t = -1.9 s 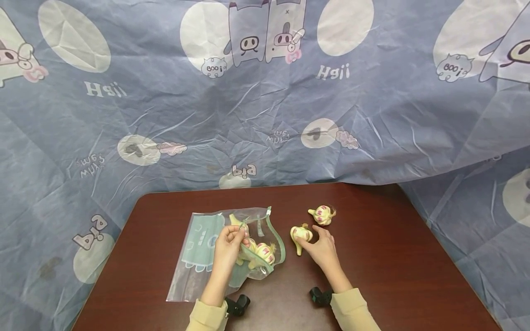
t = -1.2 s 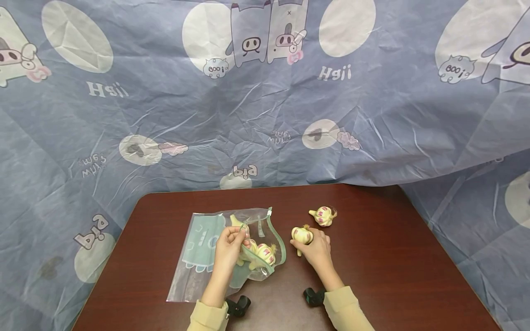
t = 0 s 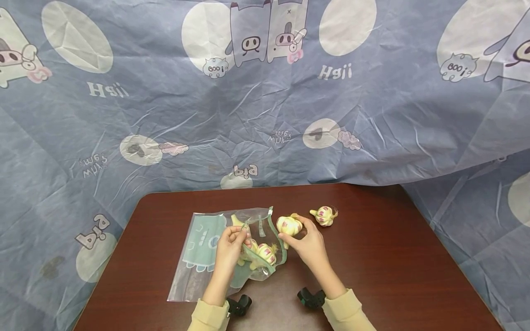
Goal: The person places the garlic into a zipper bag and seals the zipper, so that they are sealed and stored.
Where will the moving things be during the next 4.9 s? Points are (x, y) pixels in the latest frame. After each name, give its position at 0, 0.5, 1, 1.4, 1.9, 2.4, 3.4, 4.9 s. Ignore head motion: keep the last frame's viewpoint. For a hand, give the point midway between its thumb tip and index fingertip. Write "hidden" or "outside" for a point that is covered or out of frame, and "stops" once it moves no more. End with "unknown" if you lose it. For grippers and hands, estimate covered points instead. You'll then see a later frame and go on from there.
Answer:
garlic bulb: (288, 226) (272, 232) (262, 236) stops
right hand: (293, 225) (276, 232) (266, 236) (262, 239) (266, 238) (282, 235) (320, 227) (329, 214)

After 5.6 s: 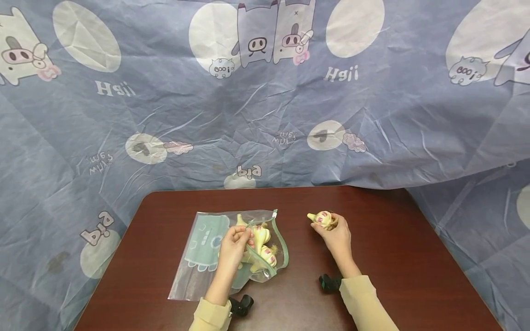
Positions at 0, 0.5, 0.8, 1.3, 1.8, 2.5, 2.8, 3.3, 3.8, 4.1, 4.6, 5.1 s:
garlic bulb: (324, 219) (310, 222) (298, 228) (282, 238) (271, 240) (258, 236) (256, 240) (261, 251) stops
left hand: (256, 230) (256, 231) (257, 230) (257, 230) (255, 227) (249, 221) (248, 222) (251, 224) (253, 226) (254, 228) (259, 232) (259, 231)
right hand: (329, 220) (315, 223) (304, 229) (287, 239) (277, 242) (265, 238) (263, 238) (280, 236) (298, 236) (297, 241) (291, 249) (288, 245)

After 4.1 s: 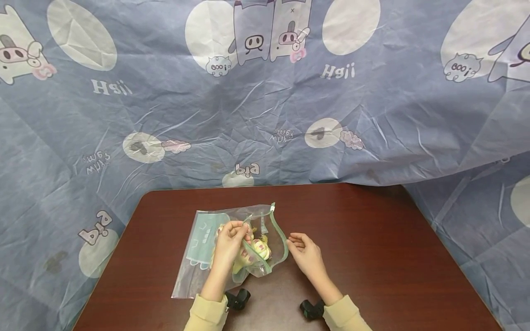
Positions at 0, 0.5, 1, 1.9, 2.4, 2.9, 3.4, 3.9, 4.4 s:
clear zipper bag with green seal: (229, 250) (230, 251) (230, 250) (234, 250) (238, 250) (240, 252) (240, 252) (242, 256) (242, 264)
garlic bulb: (260, 249) (260, 250) (258, 248) (259, 241) (259, 237) (264, 240) hidden hidden hidden
left hand: (252, 226) (257, 230) (258, 229) (275, 233) (284, 243) (291, 251) (285, 243) (292, 228) (302, 216)
right hand: (295, 238) (289, 247) (286, 243) (280, 235) (289, 239) (293, 241) (293, 248) (294, 262) (295, 270)

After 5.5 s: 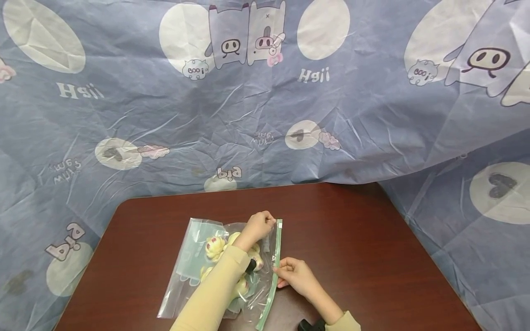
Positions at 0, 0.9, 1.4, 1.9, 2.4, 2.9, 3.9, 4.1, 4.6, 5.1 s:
clear zipper bag with green seal: (224, 272) (224, 271) (223, 272) (224, 271) (226, 270) (228, 268) (227, 269) (228, 269) (227, 268) (234, 263)
left hand: (280, 222) (281, 221) (282, 220) (284, 222) (285, 220) (286, 218) (286, 218) (286, 218) (286, 216) (276, 211)
right hand: (280, 270) (285, 240) (286, 224) (286, 226) (287, 244) (283, 276) (277, 319) (280, 296) (282, 264) (288, 257)

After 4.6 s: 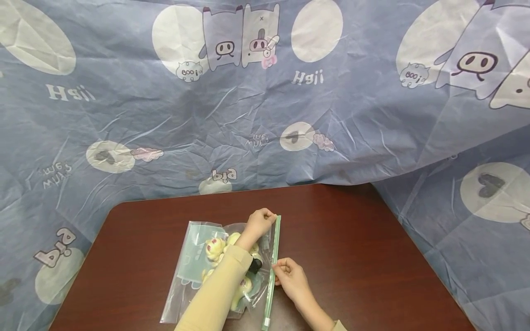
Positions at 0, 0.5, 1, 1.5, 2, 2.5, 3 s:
clear zipper bag with green seal: (223, 271) (230, 266) (239, 257) (246, 251) (247, 251) (249, 251) hidden
garlic bulb: hidden (254, 253) (261, 245) (267, 240) (268, 239) (269, 239) hidden
left hand: (281, 218) (272, 213) (244, 222) (214, 237) (202, 252) (202, 254) unknown
right hand: (278, 266) (284, 259) (293, 247) (300, 243) (303, 242) (304, 241) unknown

